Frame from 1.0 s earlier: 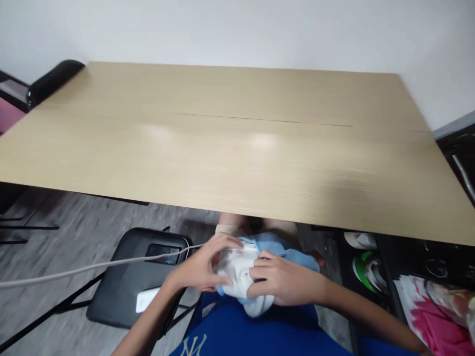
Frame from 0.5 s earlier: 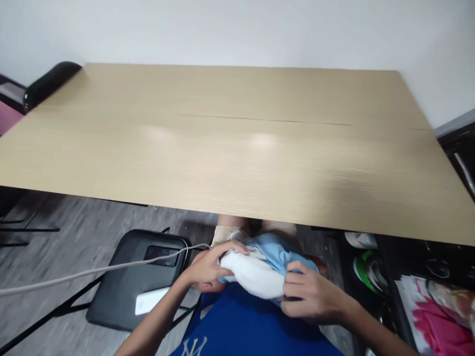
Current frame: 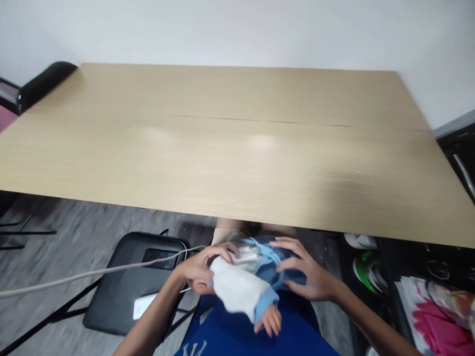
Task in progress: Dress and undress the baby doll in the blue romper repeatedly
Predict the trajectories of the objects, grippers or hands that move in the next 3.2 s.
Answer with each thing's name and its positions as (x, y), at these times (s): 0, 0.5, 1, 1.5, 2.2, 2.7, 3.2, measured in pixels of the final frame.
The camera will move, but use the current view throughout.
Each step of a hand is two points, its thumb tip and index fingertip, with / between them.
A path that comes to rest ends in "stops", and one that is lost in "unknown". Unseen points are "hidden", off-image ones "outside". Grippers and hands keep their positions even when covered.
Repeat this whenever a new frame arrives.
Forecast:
blue elephant romper: (281, 262) (282, 268) (284, 269) (281, 268) (307, 270) (294, 253) (280, 236)
left hand: (219, 289)/(228, 269) (233, 239)/(227, 245) (230, 263)/(218, 266) (230, 261)/(221, 268) (232, 255)/(229, 259) (214, 249)/(214, 260) (204, 279)/(206, 272)
right hand: (284, 277)/(274, 270) (235, 245)/(239, 241) (243, 228)/(249, 229) (289, 254)/(293, 250) (337, 263)/(343, 269) unknown

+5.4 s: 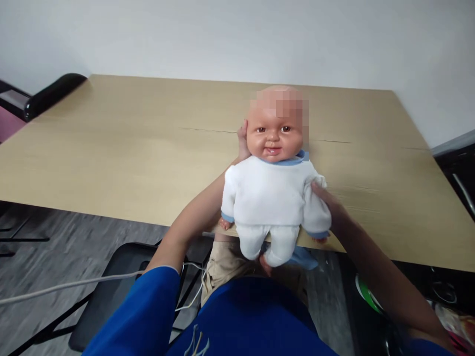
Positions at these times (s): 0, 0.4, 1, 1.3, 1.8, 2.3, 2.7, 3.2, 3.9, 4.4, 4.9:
baby doll in white top: (272, 198) (268, 182) (263, 159) (262, 156) (261, 152) (262, 153) (262, 152) (262, 153) (262, 151) stops
right hand: (306, 179)/(293, 187) (295, 160)/(287, 166) (290, 176)/(299, 159) (292, 178)/(300, 158) (294, 175)/(301, 155) (294, 175)/(298, 160) (293, 175)/(299, 161) (292, 176)/(298, 163) (292, 173)/(298, 161) (297, 170)/(312, 153) (320, 270)/(328, 268)

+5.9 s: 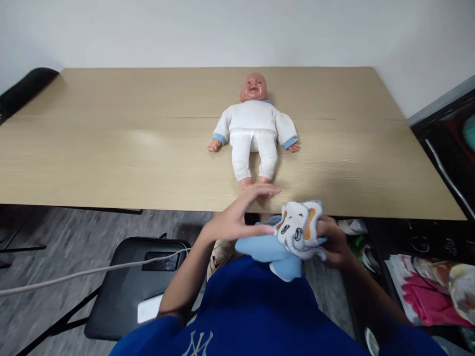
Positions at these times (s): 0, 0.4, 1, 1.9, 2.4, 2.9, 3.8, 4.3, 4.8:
blue elephant romper: (286, 242) (285, 173) (262, 117) (259, 105) (262, 109) (265, 112) (273, 115) (264, 169) (259, 175)
left hand: (274, 238)/(281, 194) (276, 166)/(272, 159) (261, 89)/(248, 105) (252, 101)/(251, 105) (249, 103)/(247, 107) (252, 111)/(236, 114) (241, 116)/(242, 132) (255, 170)/(250, 160) (245, 179)/(242, 172)
right hand: (304, 259)/(302, 250) (317, 195)/(319, 162) (295, 109)/(292, 109) (265, 124)/(266, 116) (267, 124)/(268, 120) (271, 121)/(262, 118) (281, 116)/(275, 119) (259, 184)/(252, 163) (259, 175)/(260, 174)

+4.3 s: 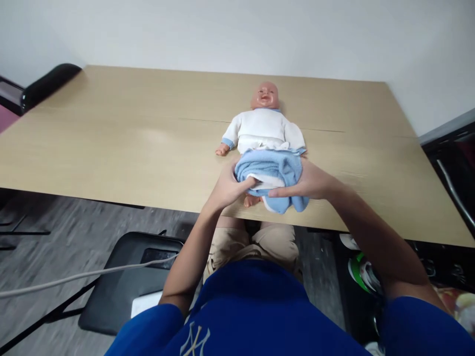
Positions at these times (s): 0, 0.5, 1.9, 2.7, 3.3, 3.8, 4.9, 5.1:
blue elephant romper: (271, 178) (264, 183) (258, 188) (260, 169) (269, 174) stops
left hand: (261, 179)/(257, 168) (251, 185)/(248, 178) (241, 191)/(242, 186) (242, 167)/(240, 170) (271, 162)/(263, 154) (275, 172)/(270, 166) (267, 180)/(264, 176) (269, 174)/(270, 173)
right hand: (264, 194)/(259, 171) (264, 183)/(265, 181) (254, 190)/(255, 181) (259, 177)/(259, 164) (281, 165)/(283, 161) (285, 159)/(287, 161) (289, 157)/(285, 165) (283, 175)/(278, 177)

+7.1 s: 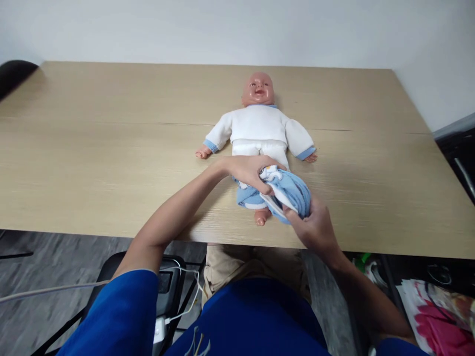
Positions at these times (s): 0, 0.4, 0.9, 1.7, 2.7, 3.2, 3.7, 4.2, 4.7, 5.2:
baby doll in white top: (259, 137) (259, 137) (259, 137) (259, 137) (259, 137) (259, 137) (260, 144) (261, 147) stops
blue elephant romper: (278, 193) (276, 202) (275, 205) (276, 199) (266, 189) (264, 178) (261, 177) (263, 178) (262, 174) (263, 168)
left hand: (270, 198)/(275, 186) (268, 198)/(279, 184) (263, 201)/(280, 183) (274, 197)/(289, 177) (252, 191)/(249, 174) (247, 166)/(241, 161) (241, 155)/(233, 158) (241, 161)/(235, 163) (247, 150)/(240, 148) (249, 138)/(238, 148)
right hand: (280, 205)/(281, 192) (279, 215)/(284, 212) (280, 224)/(284, 217) (284, 209)/(287, 201) (287, 188)/(293, 180) (284, 158)/(286, 162) (284, 156)/(284, 161) (290, 156)/(290, 160) (280, 155)/(286, 154) (282, 142)/(281, 147)

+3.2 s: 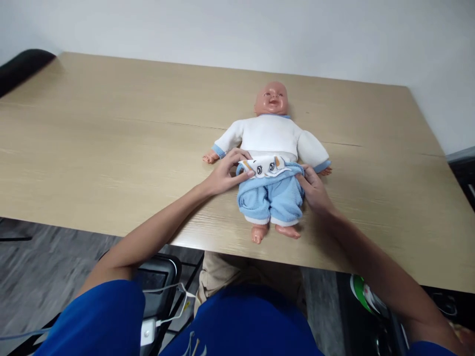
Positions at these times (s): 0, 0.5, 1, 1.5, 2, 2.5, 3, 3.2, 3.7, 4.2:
blue elephant romper: (270, 189) (267, 188) (269, 188) (268, 185) (270, 178) (270, 177) (269, 178) (268, 180) (266, 172) (263, 173)
left hand: (255, 176)/(248, 170) (249, 164)/(240, 166) (249, 170)/(242, 171) (256, 161)/(248, 156) (259, 148)/(245, 155) (244, 162)/(240, 160) (243, 152)/(238, 153) (242, 166)/(239, 159) (239, 148)/(236, 155) (237, 147)/(231, 152)
right hand: (292, 171)/(293, 174) (293, 169)/(291, 172) (298, 168)/(298, 172) (289, 167)/(295, 167) (291, 154)/(289, 158) (295, 162)/(293, 159) (296, 166)/(299, 162) (291, 182)/(297, 167) (295, 167)/(297, 161) (298, 160)/(302, 162)

